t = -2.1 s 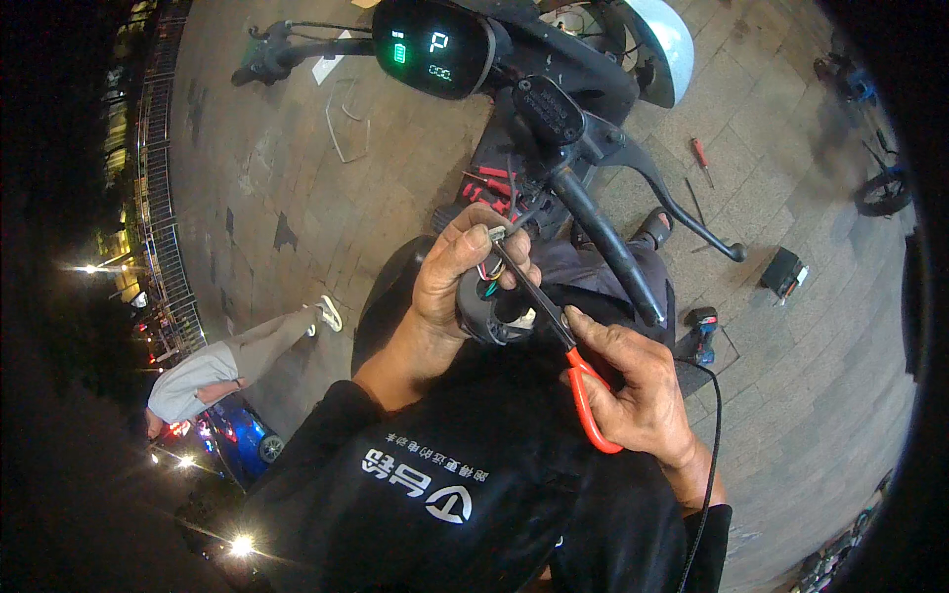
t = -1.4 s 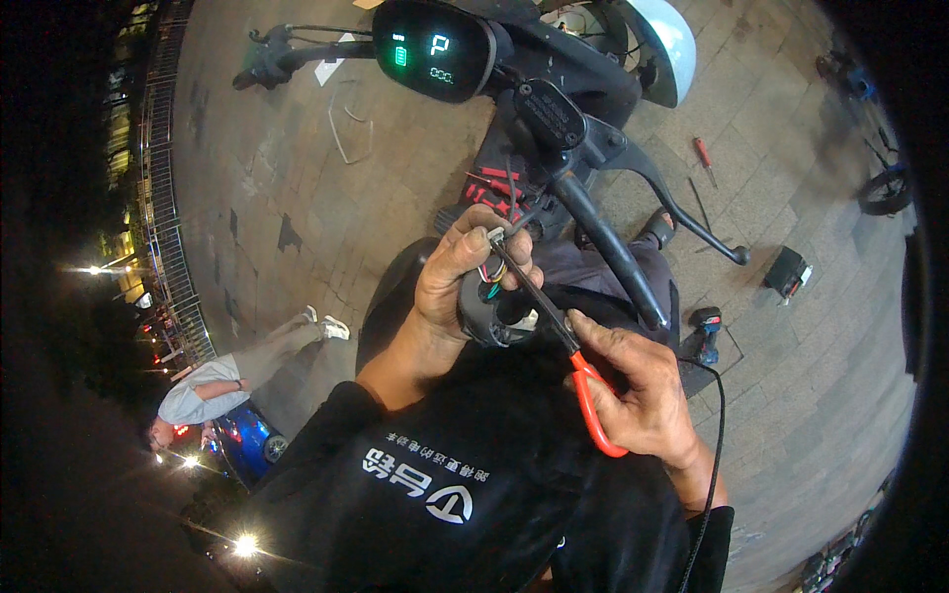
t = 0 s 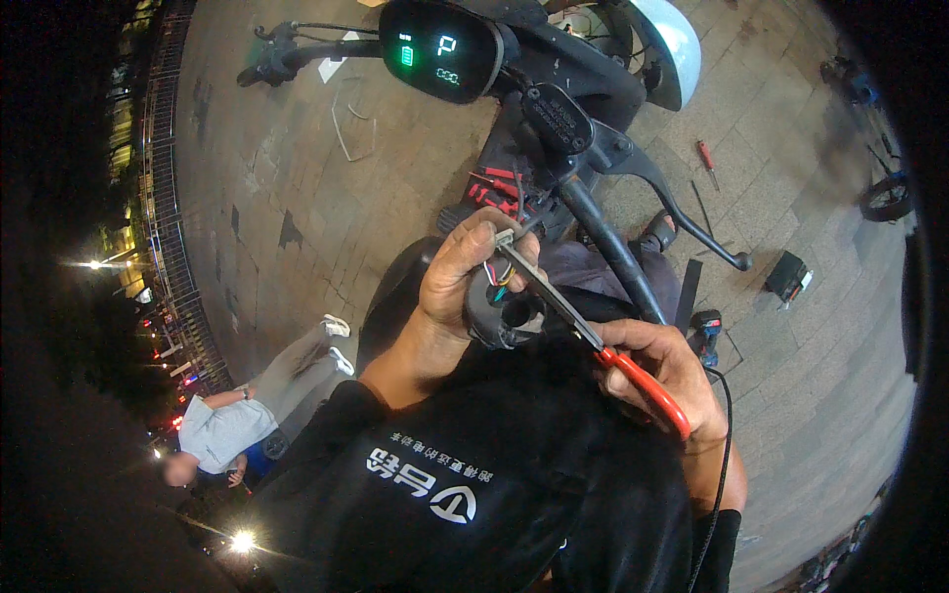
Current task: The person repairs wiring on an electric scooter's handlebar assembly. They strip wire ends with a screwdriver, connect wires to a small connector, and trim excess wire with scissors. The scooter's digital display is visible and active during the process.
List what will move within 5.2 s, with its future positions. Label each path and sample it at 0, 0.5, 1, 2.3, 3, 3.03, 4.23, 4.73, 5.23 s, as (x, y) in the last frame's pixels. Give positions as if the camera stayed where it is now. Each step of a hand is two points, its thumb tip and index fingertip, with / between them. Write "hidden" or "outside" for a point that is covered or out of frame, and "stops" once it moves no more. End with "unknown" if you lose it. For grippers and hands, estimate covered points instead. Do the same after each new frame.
red-handled scissors: (599, 348) (601, 341) (608, 358) (602, 345) (618, 348) (619, 351) (248, 49) (277, 37) (281, 233)
black handlebar switch housing with wires and connector: (503, 304) (505, 297) (511, 312) (510, 303) (524, 302) (523, 306) (489, 300) (503, 287) (515, 275)
left hand: (470, 227)/(506, 224) (476, 223)/(510, 219) (485, 242)/(512, 237) (475, 239)/(490, 234) (514, 239)/(531, 232) (514, 241)/(531, 234) (500, 243)/(524, 246) (557, 221)/(591, 206) (524, 208)/(538, 215)
right hand: (596, 382)/(578, 334) (599, 374)/(578, 330) (607, 389)/(585, 346) (613, 371)/(576, 342) (631, 374)/(596, 341) (631, 377)/(596, 343) (215, 44)/(239, 10) (284, 48)/(305, 28) (197, 442)/(375, 141)

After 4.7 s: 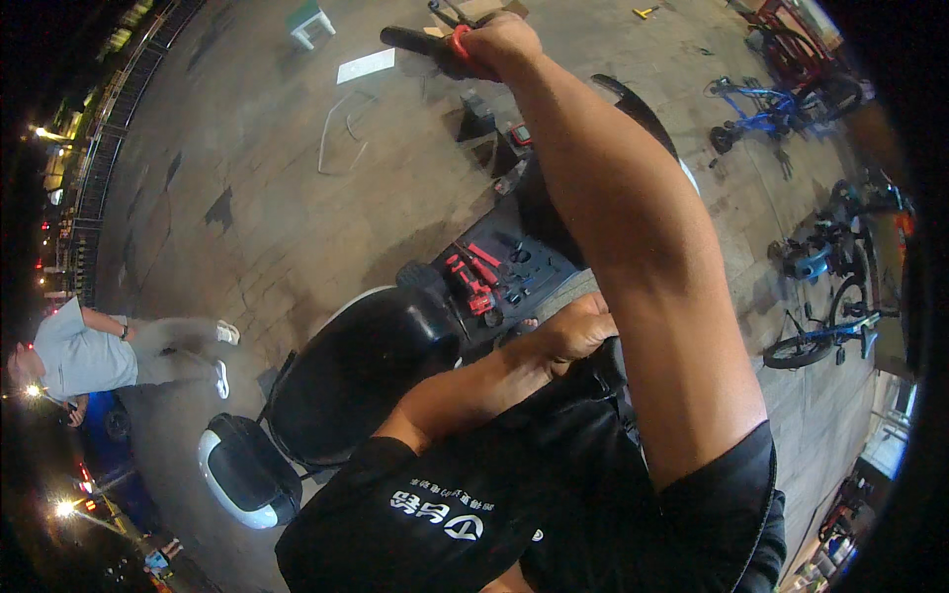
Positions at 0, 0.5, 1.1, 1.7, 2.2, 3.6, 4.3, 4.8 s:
red-handled scissors: (460, 36) (733, 291) (645, 415) (650, 408) (648, 407) (641, 409) (651, 407) (655, 413)
black handlebar switch housing with wires and connector: (592, 354) (593, 348) (592, 351) (596, 356) (595, 355) (583, 366) (560, 375) (586, 385)
left hand: (642, 320)/(656, 317) (619, 304)/(623, 311) (613, 297)/(620, 310) (615, 300)/(629, 308) (615, 301)/(621, 311) (585, 306)/(604, 311) (551, 310)/(571, 315) (584, 321)/(600, 322)
right hand: (462, 51)/(480, 49) (773, 366)/(714, 262) (669, 431)/(627, 429) (681, 414)/(628, 423) (685, 410)/(623, 417) (663, 409)/(617, 408) (669, 407)/(633, 433) (671, 400)/(650, 451)

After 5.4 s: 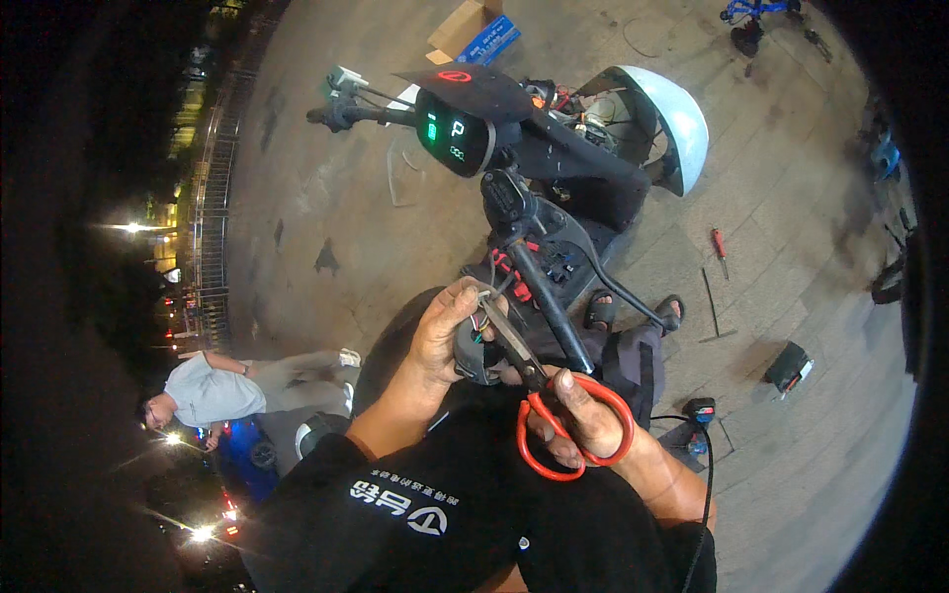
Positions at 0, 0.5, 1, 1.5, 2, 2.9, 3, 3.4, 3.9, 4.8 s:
left hand: (465, 291)/(486, 296) (459, 293)/(478, 291) (467, 287)/(487, 295) (471, 283)/(485, 287) (469, 286)/(484, 288) (461, 290)/(480, 287) (469, 286)/(482, 289) (451, 292)/(469, 292) (449, 297)/(461, 295) (447, 294)/(461, 290)
right hand: (568, 366)/(508, 383) (562, 374)/(505, 383) (572, 376)/(513, 382) (567, 379)/(512, 386) (562, 373)/(508, 384) (559, 369)/(504, 388) (562, 372)/(502, 391) (556, 369)/(543, 437) (547, 369)/(541, 441) (545, 371)/(534, 437)

